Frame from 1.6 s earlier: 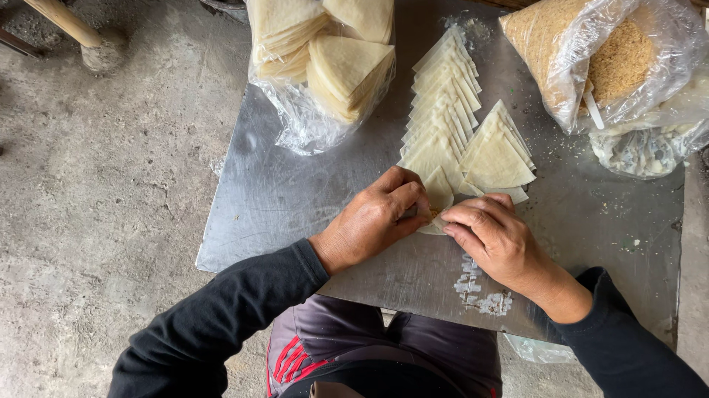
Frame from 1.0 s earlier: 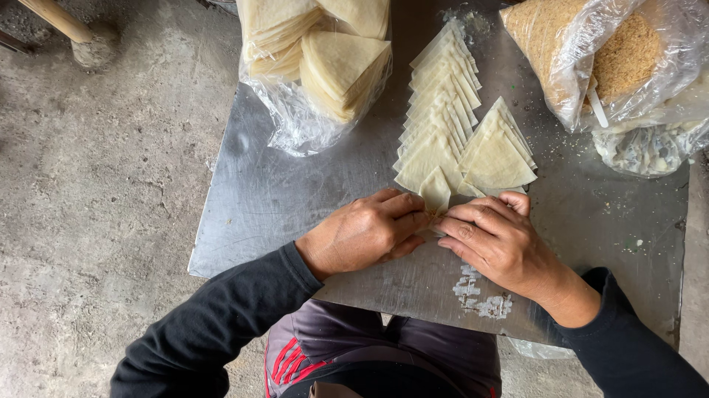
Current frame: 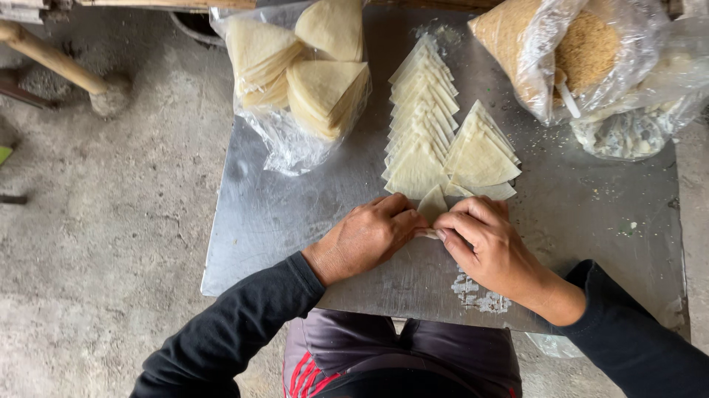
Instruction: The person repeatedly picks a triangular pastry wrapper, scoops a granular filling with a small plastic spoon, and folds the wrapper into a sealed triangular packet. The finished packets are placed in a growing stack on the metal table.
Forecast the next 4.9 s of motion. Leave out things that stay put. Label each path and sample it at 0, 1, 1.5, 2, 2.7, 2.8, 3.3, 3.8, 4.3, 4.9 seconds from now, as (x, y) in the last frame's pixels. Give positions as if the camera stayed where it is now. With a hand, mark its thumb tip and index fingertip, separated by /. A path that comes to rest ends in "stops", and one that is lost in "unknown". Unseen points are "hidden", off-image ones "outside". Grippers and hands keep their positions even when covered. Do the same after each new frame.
left hand: (418, 234)/(422, 218) (423, 233)/(417, 219) (421, 229)/(413, 218) (420, 226)/(411, 213) (417, 220)/(410, 208) (419, 217)/(412, 205) (415, 231)/(408, 218) (416, 229)/(411, 218) (413, 225)/(414, 205) (421, 216)/(416, 201)
right hand: (441, 236)/(442, 229) (433, 242)/(438, 231) (430, 244)/(433, 225) (430, 241)/(435, 220) (432, 232)/(434, 219) (432, 229)/(433, 216) (431, 240)/(433, 230) (431, 239)/(431, 221) (425, 244)/(432, 207) (433, 227)/(436, 208)

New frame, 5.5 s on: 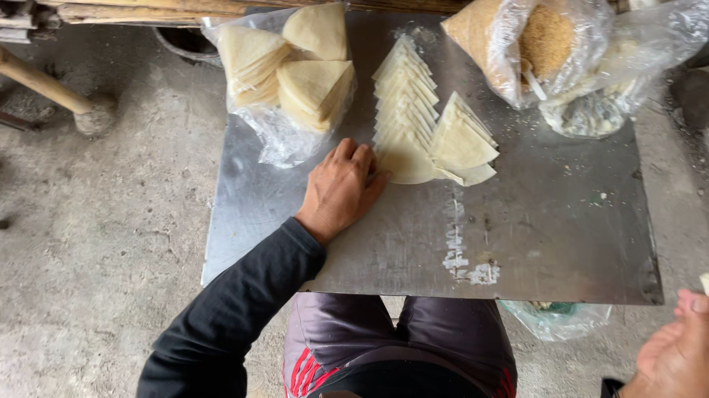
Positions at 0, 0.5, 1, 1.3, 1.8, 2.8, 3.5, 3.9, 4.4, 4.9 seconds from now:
triangular pastry wrapper: (403, 161) (403, 161) (403, 161) (405, 155) (434, 119) (411, 190) stops
small white plastic spoon: (533, 82) (533, 82) (533, 82) (533, 82) (533, 82) (533, 82) (537, 74) (530, 83) (552, 55) (566, 51)
left hand: (385, 175)/(368, 169) (382, 173)/(367, 167) (388, 166)/(378, 146) (392, 163)/(381, 138) (386, 152)/(379, 138) (394, 188)/(387, 168) (392, 203)/(388, 176) stops
right hand: (671, 286)/(685, 285) (578, 279)/(592, 287) (657, 257)/(680, 245) (406, 206)/(417, 170) (439, 107)/(437, 106) (437, 176)/(440, 162) (550, 80)/(548, 77) (545, 77)/(537, 75) (565, 61)/(562, 53) (572, 56)/(574, 48)

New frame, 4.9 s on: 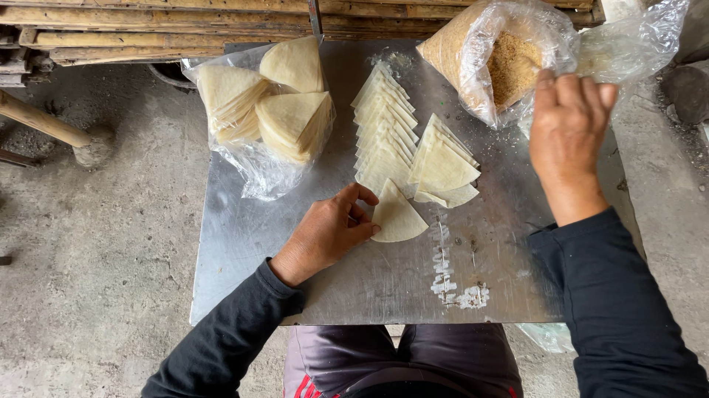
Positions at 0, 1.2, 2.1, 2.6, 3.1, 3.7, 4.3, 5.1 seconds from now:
small white plastic spoon: (538, 71) (535, 86) (405, 214) (410, 215) (433, 195) (506, 103) stops
right hand: (545, 75)/(547, 67) (555, 90)/(549, 85) (432, 218)/(425, 209) (440, 218)/(431, 210) (467, 195)/(460, 189) (519, 124)/(528, 104) (431, 235)/(425, 223) (429, 238)/(430, 223)

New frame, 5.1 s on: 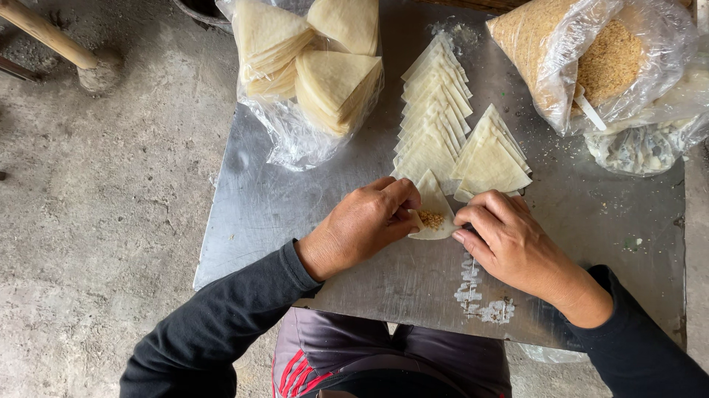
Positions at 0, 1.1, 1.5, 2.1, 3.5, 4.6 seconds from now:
left hand: (415, 226)/(412, 205) (422, 228)/(414, 216) (418, 242)/(425, 225) (403, 233)/(421, 218) (408, 236)/(430, 217) (415, 237)/(421, 224)
right hand: (456, 239)/(461, 224) (436, 232)/(442, 217) (435, 243)/(434, 225) (438, 248)/(431, 226) (443, 235)/(440, 227) (432, 239)/(434, 227)

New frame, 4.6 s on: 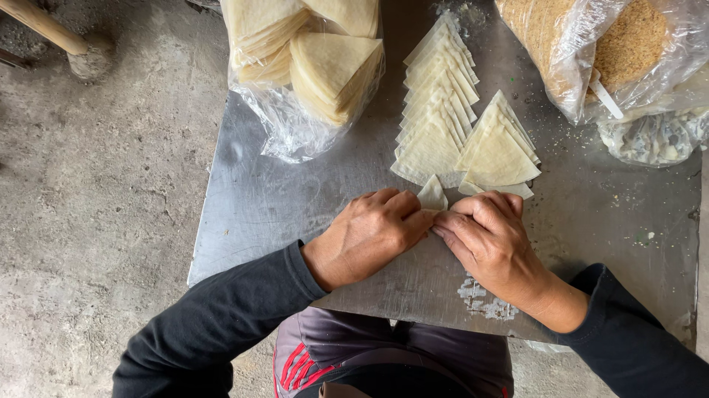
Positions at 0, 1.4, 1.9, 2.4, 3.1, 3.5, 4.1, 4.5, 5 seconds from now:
triangular pastry wrapper: (433, 200) (433, 199) (431, 199) (431, 198) (422, 217) (423, 202) (441, 201) hidden hidden
left hand: (417, 230)/(423, 217) (417, 210)/(411, 202) (419, 210)/(413, 195) (420, 210)/(416, 192) (418, 220)/(411, 198) (412, 219)/(416, 187) (417, 194)/(409, 177) (398, 175)/(383, 163) (400, 165)/(389, 156)
right hand: (434, 232)/(436, 220) (429, 226)/(434, 209) (430, 217)/(435, 202) (434, 214)/(437, 198) (428, 247)/(434, 210) (416, 233)/(434, 180) (446, 208)/(454, 192) outside (585, 302)/(597, 311)

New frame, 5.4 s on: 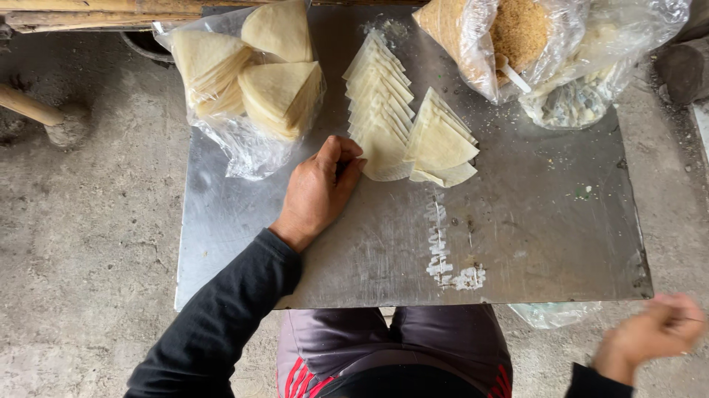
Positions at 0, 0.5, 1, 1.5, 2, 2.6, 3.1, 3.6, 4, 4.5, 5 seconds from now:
triangular pastry wrapper: (383, 155) (382, 149) (403, 107) (402, 170) (396, 195) stops
small white plastic spoon: (514, 76) (514, 76) (514, 76) (514, 76) (514, 76) (521, 62) (520, 69) (514, 73) (538, 60) (415, 191) (405, 197)
left hand: (361, 163)/(351, 153) (365, 164)/(359, 150) (361, 155)/(354, 143) (378, 182)/(373, 171) (371, 196)/(362, 176) (369, 203)/(363, 178) (370, 204)/(365, 182) (371, 205)/(365, 183) (369, 205)/(364, 182) (370, 207)/(366, 186) (371, 212)/(367, 190)
right hand: (667, 293)/(666, 300) (389, 208)/(399, 168) (416, 100)/(412, 101) (401, 203)/(396, 189) (457, 140)/(461, 123) (539, 80)/(538, 78) (537, 76)/(530, 75) (535, 76)/(529, 75) (559, 73)/(556, 69) (441, 195)/(435, 186) (434, 202)/(422, 194)

